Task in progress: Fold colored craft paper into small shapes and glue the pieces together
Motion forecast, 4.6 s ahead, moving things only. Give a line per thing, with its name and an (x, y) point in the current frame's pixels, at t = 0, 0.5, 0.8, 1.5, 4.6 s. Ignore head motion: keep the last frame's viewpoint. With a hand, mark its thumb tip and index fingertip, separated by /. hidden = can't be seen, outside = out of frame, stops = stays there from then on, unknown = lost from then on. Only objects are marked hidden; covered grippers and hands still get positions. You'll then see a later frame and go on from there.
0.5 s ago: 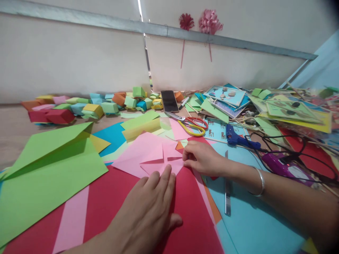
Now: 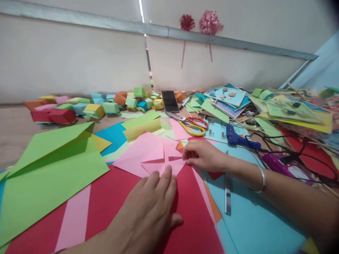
left hand: (177, 214)/(175, 187) (175, 212)/(177, 177) (179, 215)/(177, 178) (176, 213)/(177, 173) (159, 179)/(168, 182)
right hand: (187, 162)/(186, 163) (185, 159)/(186, 161) (184, 158)/(186, 160) (186, 158)/(186, 159) (174, 198)/(176, 205)

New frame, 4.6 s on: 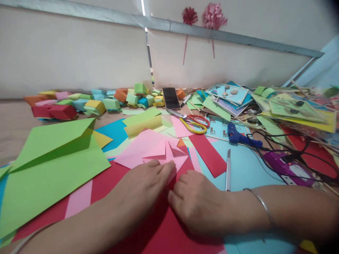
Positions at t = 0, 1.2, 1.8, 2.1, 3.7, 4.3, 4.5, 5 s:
left hand: (160, 175)/(170, 179) (160, 172)/(159, 182) (166, 171)/(161, 175) (165, 172)/(160, 176) (164, 170)/(168, 175) (157, 177)/(164, 176) (155, 170)/(160, 175) (151, 186)/(164, 183)
right hand: (175, 194)/(177, 201) (180, 159)/(178, 161) (179, 169)/(176, 171) (179, 178)/(169, 175) (182, 154)/(178, 159) (185, 156)/(185, 162) (184, 155)/(184, 161) (181, 162)/(181, 169)

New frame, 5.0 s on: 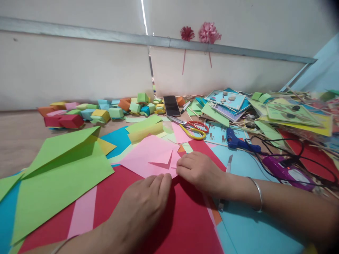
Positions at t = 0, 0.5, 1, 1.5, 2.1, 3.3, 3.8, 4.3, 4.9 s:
small folded pink paper: (168, 167) (169, 171) (166, 165) (167, 162) (167, 155) (170, 159) (167, 153) (160, 162) (172, 178)
left hand: (151, 192)/(164, 189) (160, 172)/(158, 178) (162, 167)/(156, 169) (164, 160)/(158, 157) (173, 164)/(165, 164) (169, 162)/(165, 165) (161, 157)/(163, 145) (164, 159)/(171, 151) (176, 181)/(182, 186)
right hand: (180, 168)/(181, 175) (178, 162)/(180, 166) (177, 164)/(179, 165) (178, 158)/(183, 160) (182, 157)/(186, 154) (181, 161)/(181, 158) (185, 158)/(179, 154) (180, 177)/(168, 188) (177, 186)/(174, 187)

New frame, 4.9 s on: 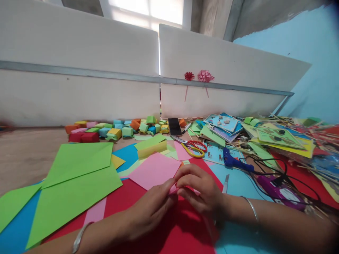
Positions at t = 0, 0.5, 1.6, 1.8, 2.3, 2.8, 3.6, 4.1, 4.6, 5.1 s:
small folded pink paper: (175, 188) (176, 193) (178, 194) (179, 191) (179, 194) (177, 194) (171, 204) (173, 211) (171, 176) (164, 173)
left hand: (179, 191)/(183, 198) (185, 207)/(181, 213) (179, 194)/(173, 202) (175, 192)/(171, 201) (176, 194)/(175, 201) (174, 192)/(172, 202) (175, 187)/(171, 198) (177, 189)/(174, 193) (170, 196)/(171, 197) (178, 182)/(174, 186)
right hand: (180, 193)/(177, 194) (186, 192)/(185, 196) (182, 202)/(183, 202) (180, 197)/(183, 189) (179, 201)/(179, 197) (178, 197)/(181, 198) (179, 191)/(181, 197) (181, 188)/(181, 193) (188, 172)/(188, 176) (174, 190)/(178, 189)

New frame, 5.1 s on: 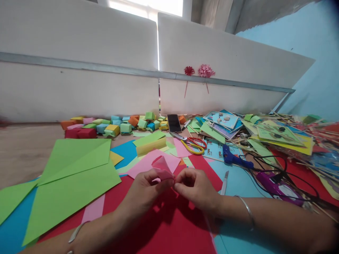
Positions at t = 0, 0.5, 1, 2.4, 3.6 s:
small folded pink paper: (164, 170) (166, 175) (172, 182) (173, 188) (175, 180)
left hand: (177, 180)/(174, 183) (174, 177)/(172, 183) (167, 190)/(177, 187) (174, 201)/(170, 202) (169, 179)/(169, 189)
right hand: (174, 187)/(177, 186) (188, 173)/(181, 171) (179, 185)/(177, 188) (185, 180)/(181, 186) (179, 180)/(181, 183)

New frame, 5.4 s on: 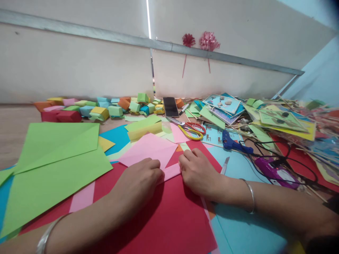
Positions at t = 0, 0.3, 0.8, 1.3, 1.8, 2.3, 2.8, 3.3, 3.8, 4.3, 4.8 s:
small folded pink paper: (171, 171) (171, 172) (170, 173) (169, 172) (173, 175) (174, 173) (168, 167) (166, 173) (169, 190) (168, 194) (167, 195)
left hand: (157, 178)/(155, 189) (156, 177)/(155, 190) (160, 176)/(156, 189) (159, 176)/(155, 190) (165, 178)/(161, 180) (162, 173)/(166, 177) (170, 175)/(165, 169) (165, 160)/(168, 180) (176, 171)/(171, 197) (186, 176)/(177, 207) (185, 176)/(179, 205)
right hand: (181, 166)/(185, 172) (180, 167)/(185, 174) (177, 186)/(181, 192) (182, 180)/(181, 182) (186, 158)/(180, 160) (188, 147)/(179, 146) (177, 163)/(185, 174) (178, 166)/(178, 177) (183, 175)/(182, 181) (181, 177)/(180, 179) (177, 172)/(178, 177)

